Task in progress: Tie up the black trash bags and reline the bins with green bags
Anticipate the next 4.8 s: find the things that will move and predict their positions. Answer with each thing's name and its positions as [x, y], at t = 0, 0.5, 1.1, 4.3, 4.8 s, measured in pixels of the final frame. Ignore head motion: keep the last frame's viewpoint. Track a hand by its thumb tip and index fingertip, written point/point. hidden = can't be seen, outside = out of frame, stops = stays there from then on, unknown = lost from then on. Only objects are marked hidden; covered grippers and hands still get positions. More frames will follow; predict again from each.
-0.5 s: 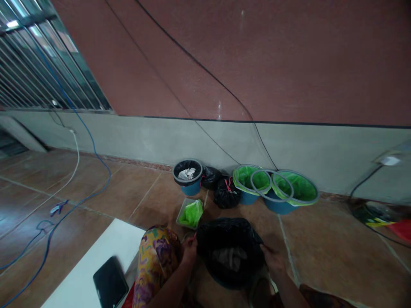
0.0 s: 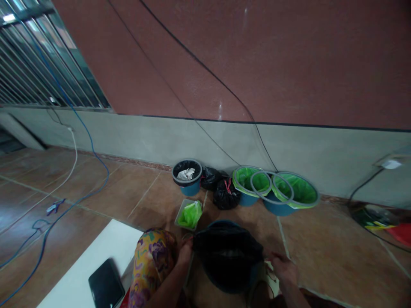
right hand: [273, 253]/[270, 255] [241, 231]/[237, 226] [241, 243]/[236, 238] [223, 241]/[218, 247] [237, 237]/[234, 236]

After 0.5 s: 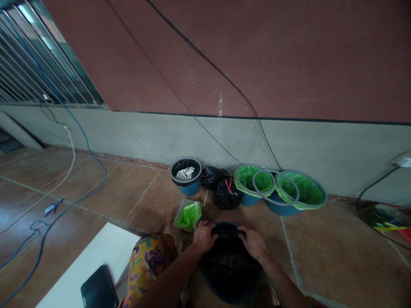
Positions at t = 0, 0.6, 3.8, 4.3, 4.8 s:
black trash bag with red drawstring: [229, 261] [230, 256] [228, 270] [230, 269] [230, 265]
left hand: [215, 235]/[214, 229] [217, 239]/[221, 228] [217, 249]/[226, 237] [220, 244]/[223, 252] [213, 238]/[215, 246]
right hand: [243, 235]/[238, 229] [243, 249]/[237, 243] [223, 250]/[218, 256] [238, 245]/[235, 243] [259, 276]/[258, 274]

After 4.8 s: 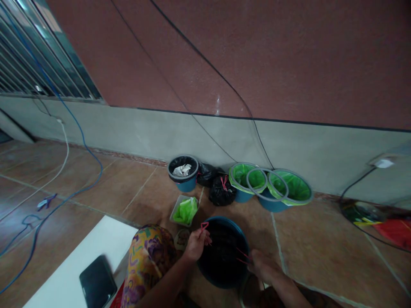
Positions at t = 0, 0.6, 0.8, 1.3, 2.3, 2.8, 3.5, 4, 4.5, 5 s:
left hand: [208, 229]/[209, 237] [217, 232]/[220, 242] [219, 232]/[219, 243] [227, 243]/[224, 250] [226, 236]/[227, 248] [227, 240]/[226, 242] [222, 241]/[226, 243] [225, 239]/[230, 237] [223, 237]/[225, 241] [212, 237]/[214, 242]
right hand: [248, 264]/[247, 262] [221, 240]/[222, 252] [224, 237]/[225, 249] [222, 233]/[224, 242] [234, 233]/[233, 232] [227, 260]/[227, 265] [235, 259]/[227, 253] [225, 236]/[222, 235] [226, 236]/[224, 239] [238, 237]/[235, 239]

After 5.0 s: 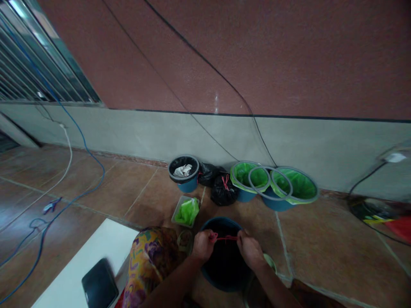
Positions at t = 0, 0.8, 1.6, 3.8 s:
left hand: [214, 238]/[216, 244] [219, 241]/[216, 253] [229, 246]/[231, 249] [223, 238]/[226, 240]

